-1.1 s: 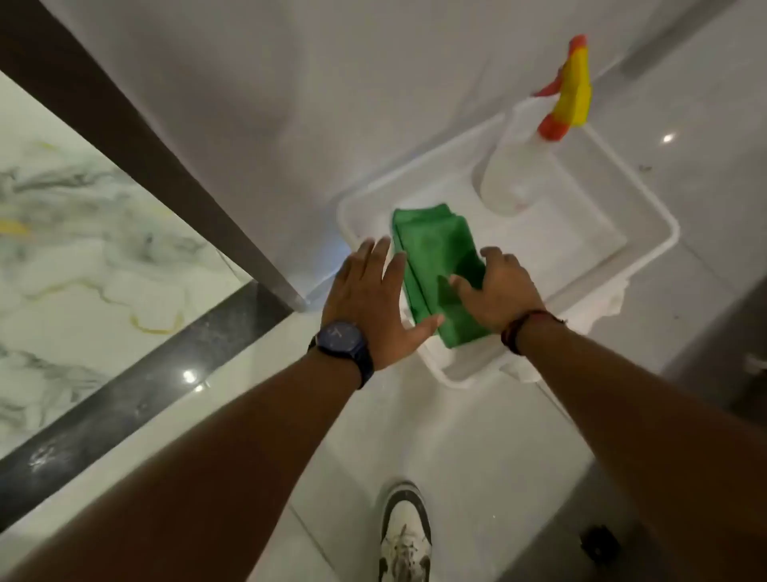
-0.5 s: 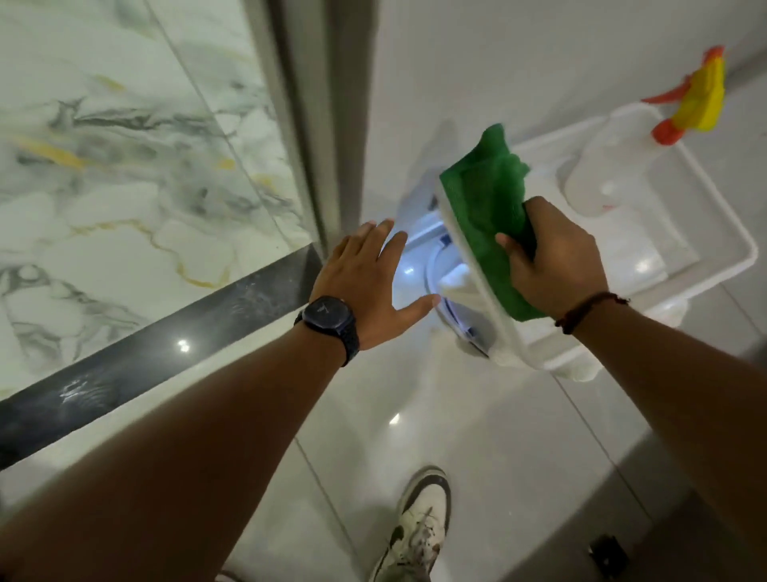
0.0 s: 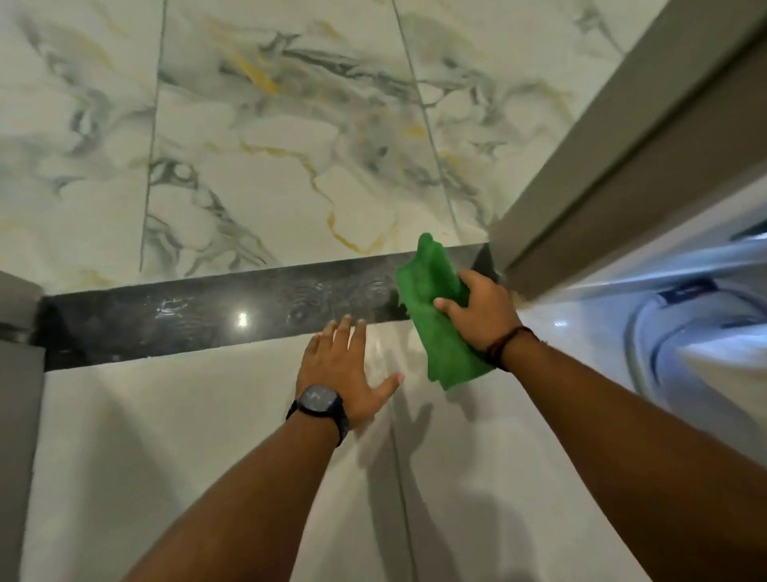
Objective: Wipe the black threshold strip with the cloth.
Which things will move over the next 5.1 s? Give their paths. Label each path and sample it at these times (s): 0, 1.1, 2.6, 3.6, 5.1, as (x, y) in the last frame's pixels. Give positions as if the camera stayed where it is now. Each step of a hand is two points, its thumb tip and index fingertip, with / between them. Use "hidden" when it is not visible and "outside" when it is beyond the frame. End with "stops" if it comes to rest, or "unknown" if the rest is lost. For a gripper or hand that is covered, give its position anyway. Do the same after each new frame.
green cloth: (439, 312) (407, 315) (347, 296) (290, 326) (196, 316)
left hand: (402, 370)/(361, 314) (358, 383)/(329, 337) (340, 392)/(314, 342) (203, 382)/(156, 357) (144, 377)/(79, 367)
right hand: (435, 301)/(446, 294) (397, 328)/(392, 296) (345, 309)/(327, 274) (296, 332)/(269, 306) (199, 325)/(172, 297)

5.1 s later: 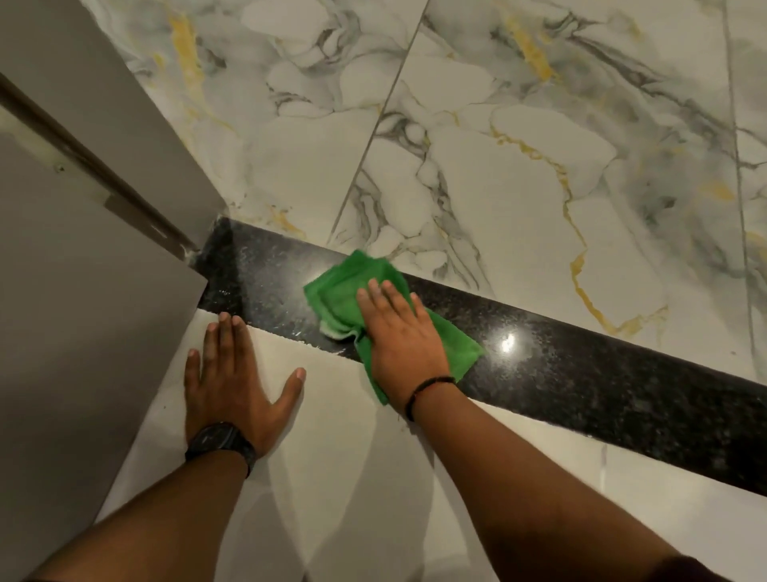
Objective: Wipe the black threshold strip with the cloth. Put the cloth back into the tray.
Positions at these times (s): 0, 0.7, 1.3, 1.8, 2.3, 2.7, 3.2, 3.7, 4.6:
green cloth: (383, 322) (346, 293) (322, 304) (328, 319) (340, 320) (459, 338) (705, 517) (666, 539) hidden
left hand: (298, 370)/(234, 320) (296, 368)/(226, 321) (306, 370)/(230, 324) (318, 383)/(228, 323) (317, 381)/(225, 320) (365, 395)/(273, 337) (540, 527)/(452, 411) outside/(522, 449) unknown
right hand: (377, 332)/(364, 285) (340, 302)/(323, 257) (325, 318)/(296, 276) (334, 338)/(297, 300) (338, 339)/(314, 291) (449, 350)/(443, 301) (697, 528)/(690, 470) (694, 548)/(718, 509) unknown

